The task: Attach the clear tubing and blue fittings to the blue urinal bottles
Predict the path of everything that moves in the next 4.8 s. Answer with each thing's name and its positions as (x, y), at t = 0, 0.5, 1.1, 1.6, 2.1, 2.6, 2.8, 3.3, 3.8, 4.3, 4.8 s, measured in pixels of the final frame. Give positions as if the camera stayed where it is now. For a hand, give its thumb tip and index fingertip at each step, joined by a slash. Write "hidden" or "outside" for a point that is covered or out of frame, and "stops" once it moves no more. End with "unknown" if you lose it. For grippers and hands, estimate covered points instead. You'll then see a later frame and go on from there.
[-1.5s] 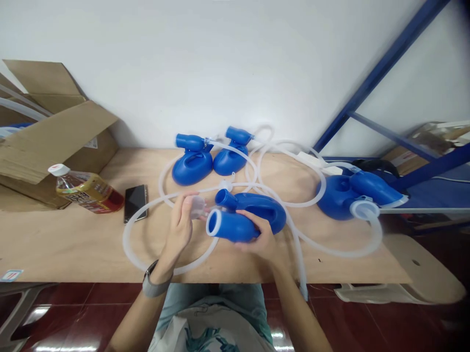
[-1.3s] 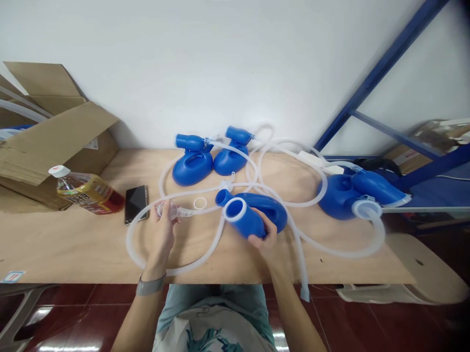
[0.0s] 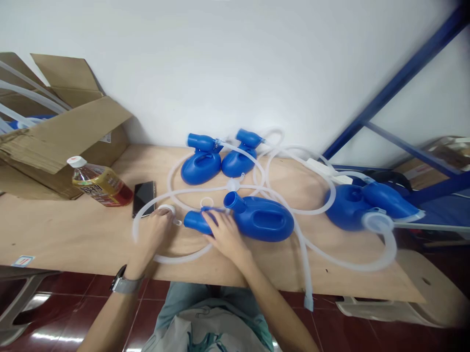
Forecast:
blue urinal bottle: (264, 218) (253, 217) (261, 221) (261, 221) (264, 223) (263, 222) (263, 222) (299, 191) stops
blue receiver cup with hook handle: (201, 222) (205, 216) (205, 216) (205, 216) (205, 216) (205, 216) (205, 216) (205, 216) (205, 216) (201, 221) (242, 218)
wide white rim ring: (167, 209) (174, 210) (173, 211) (173, 211) (173, 211) (173, 211) (173, 211) (172, 212) (168, 206) (165, 211) (219, 213)
thin white seal ring: (207, 202) (207, 202) (219, 200) (231, 197) hidden hidden hidden (284, 155) stops
left hand: (171, 217)/(171, 223) (177, 210)/(177, 213) unknown
right hand: (206, 234)/(201, 214) (253, 210)/(252, 197) (275, 207)/(279, 212) (274, 208)/(279, 216) (272, 209)/(278, 216) (273, 210)/(278, 217) (272, 209)/(278, 216) (320, 178)/(319, 188) (306, 180)/(310, 180) (202, 232)/(204, 209) (238, 237)/(240, 212)

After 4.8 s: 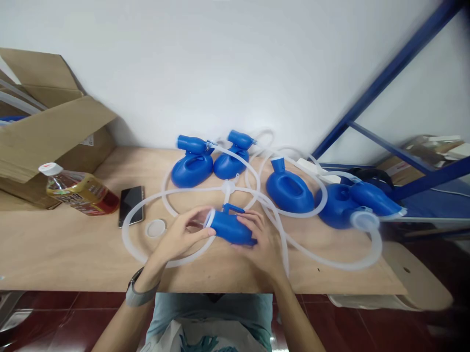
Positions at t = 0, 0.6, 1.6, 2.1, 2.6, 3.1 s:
blue receiver cup with hook handle: (232, 228) (242, 232) (247, 232) (241, 236) (248, 238) (244, 233)
translucent white lid with strap: (156, 229) (156, 229) (203, 213) (228, 221) (234, 220) (234, 218)
wide white rim ring: (210, 219) (223, 229) (237, 217) hidden hidden hidden
left hand: (214, 229)/(213, 210) (240, 240)/(235, 207) (197, 209)/(189, 212) (239, 233)/(242, 204) (241, 229)/(244, 200) (249, 243)/(243, 198)
right hand: (230, 242)/(233, 217) (238, 242)/(240, 221) (255, 219)/(240, 229) (253, 225)/(240, 224) (252, 232)/(245, 221) (257, 222)/(245, 220)

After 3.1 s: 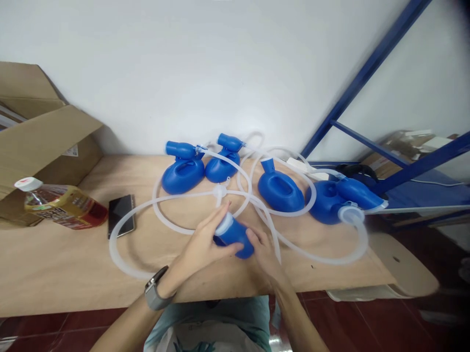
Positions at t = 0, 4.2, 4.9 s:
blue urinal bottle: (281, 191) (281, 191) (265, 215)
blue receiver cup with hook handle: (235, 237) (190, 210) (190, 210)
thin white seal ring: (267, 159) (267, 159) (235, 188)
left hand: (240, 247)/(232, 202) (215, 195)/(215, 184) (205, 186)/(198, 177)
right hand: (247, 225)/(236, 224) (298, 188)/(284, 187) (270, 207)/(269, 193)

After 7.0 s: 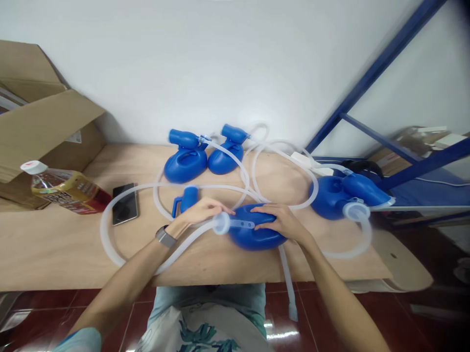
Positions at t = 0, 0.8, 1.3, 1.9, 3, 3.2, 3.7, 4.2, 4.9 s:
blue urinal bottle: (257, 228) (257, 228) (256, 230) (247, 234) (241, 242) (241, 241) (247, 238) (278, 211) (292, 188)
blue receiver cup with hook handle: (189, 199) (189, 199) (189, 199) (189, 199) (189, 199) (189, 199) (189, 199) (190, 203) (193, 209)
clear tubing with connector cap: (134, 190) (142, 190) (140, 191) (132, 189) (140, 185) (140, 185) (142, 185) (137, 172) (174, 167)
left hand: (223, 210)/(229, 215) (223, 227)/(234, 224) (217, 223)/(227, 221) (208, 237)/(207, 217) (221, 212)/(216, 197) (221, 212)/(217, 198) (221, 210)/(213, 199) (191, 216)/(189, 204) (197, 205)/(192, 190)
right hand: (252, 228)/(248, 212) (251, 235)/(250, 216) (249, 232)/(250, 215) (238, 232)/(240, 215) (230, 225)/(238, 217) (230, 216)/(236, 210) (230, 214)/(230, 210) (287, 188)/(284, 186) (281, 168)/(286, 166)

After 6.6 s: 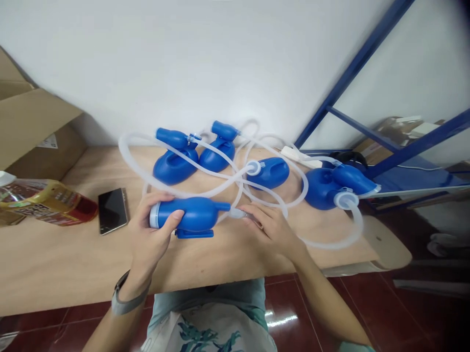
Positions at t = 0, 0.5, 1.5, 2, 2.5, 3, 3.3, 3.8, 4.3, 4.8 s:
blue urinal bottle: (268, 173) (268, 173) (268, 173) (268, 173) (268, 173) (268, 173) (268, 173) (268, 173) (269, 173) (267, 189)
blue receiver cup with hook handle: (189, 214) (184, 223) (197, 228) (184, 215) (202, 228) (197, 229) (197, 230) (202, 231) (151, 221) (137, 203)
clear tubing with connector cap: hidden hidden hidden (157, 150) hidden hidden hidden hidden (157, 175) (172, 173)
translucent white lid with strap: (154, 215) (144, 228) (160, 238) (148, 226) (173, 238) (168, 237) (167, 239) (177, 248) (120, 238) (118, 237)
left hand: (179, 206)/(172, 199) (180, 223)/(166, 212) (201, 242)/(189, 225) (185, 218)/(171, 209) (200, 231)/(189, 221) (197, 232)/(186, 222) (194, 233)/(184, 224) (200, 234)/(186, 226) (127, 221)/(131, 213) (147, 214)/(116, 212)
right hand: (244, 217)/(233, 209) (237, 220)/(230, 219) (238, 220)/(230, 219) (245, 219)/(235, 215) (237, 214)/(237, 215) (228, 218)/(228, 218) (227, 219)/(225, 215) (223, 214)/(222, 213) (284, 168)/(290, 157) (263, 175)/(267, 170)

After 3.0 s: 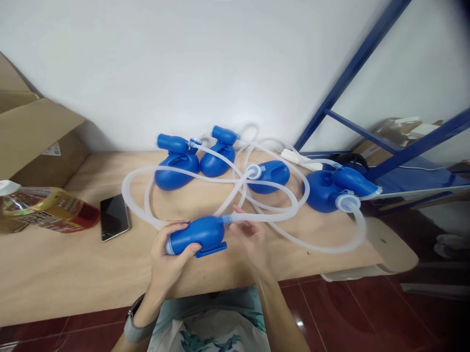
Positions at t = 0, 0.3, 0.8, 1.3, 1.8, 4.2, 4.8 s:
blue urinal bottle: (269, 176) (269, 176) (269, 176) (270, 176) (268, 193) (107, 173) (112, 171)
blue receiver cup with hook handle: (198, 236) (198, 237) (203, 238) (153, 228) (138, 211) (82, 143) (88, 143)
clear tubing with connector cap: hidden hidden hidden (158, 183) (172, 185) outside outside
translucent white lid with strap: (170, 245) (169, 247) (179, 256) (122, 247) (120, 247) (56, 145) (66, 145)
blue urinal bottle with attached cup and tube: (176, 169) (176, 169) (176, 169) (176, 169) (176, 169) (176, 169) (184, 187)
left hand: (198, 239)/(187, 228) (196, 239)/(186, 230) (201, 240)/(188, 232) (129, 228)/(132, 220) (148, 221)/(118, 220) (153, 242)/(158, 239) (172, 244)/(179, 241)
right hand: (229, 223)/(229, 223) (228, 224)/(226, 220) (224, 219)/(223, 218) (284, 171)/(290, 160) (264, 178)/(267, 173) (99, 161)/(113, 152) (186, 162)/(195, 152)

